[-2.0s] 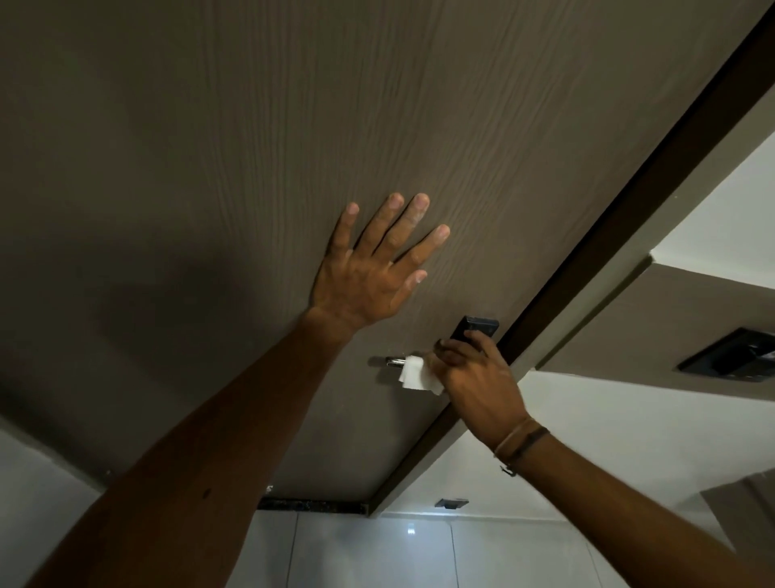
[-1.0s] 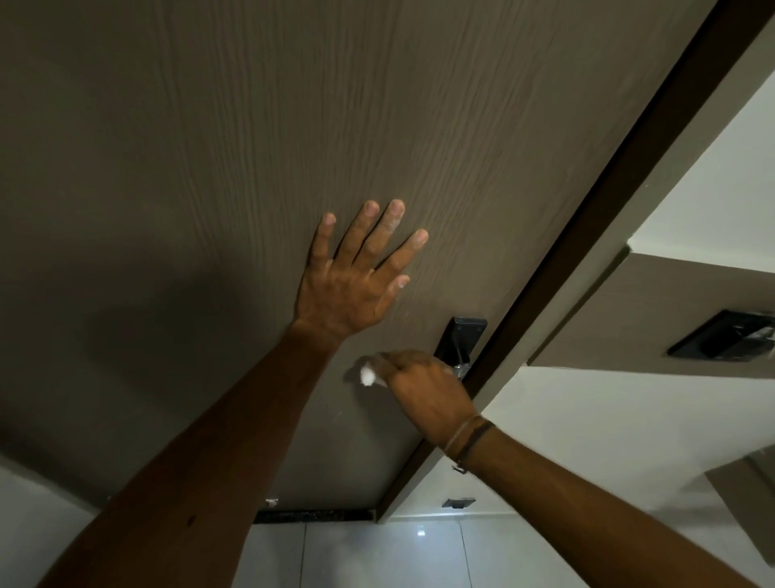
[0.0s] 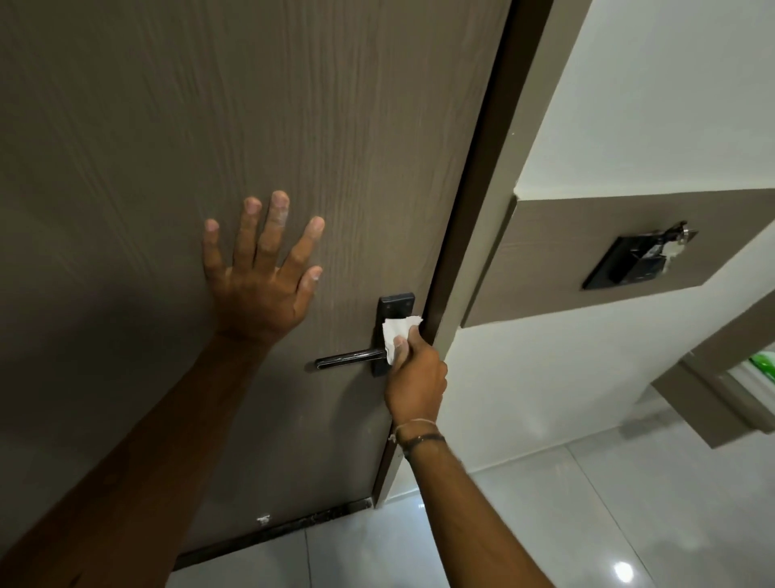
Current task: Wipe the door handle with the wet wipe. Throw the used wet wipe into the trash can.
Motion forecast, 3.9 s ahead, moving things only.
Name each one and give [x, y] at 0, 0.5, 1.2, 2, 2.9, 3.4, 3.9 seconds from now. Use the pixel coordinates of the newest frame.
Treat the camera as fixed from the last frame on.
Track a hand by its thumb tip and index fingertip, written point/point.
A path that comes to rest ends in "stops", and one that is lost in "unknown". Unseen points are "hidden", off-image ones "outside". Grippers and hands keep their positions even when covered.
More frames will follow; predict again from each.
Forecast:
white wet wipe: [400, 336] [393, 332] [322, 364] [353, 356] outside outside outside
left hand: [308, 259]/[298, 213] [306, 260]/[295, 212] [310, 260]/[298, 212] [305, 261]/[303, 211] outside outside outside/[761, 364]
right hand: [403, 335]/[412, 329] [401, 327]/[411, 333] [348, 387]/[336, 352] [364, 350]/[351, 343] outside outside outside

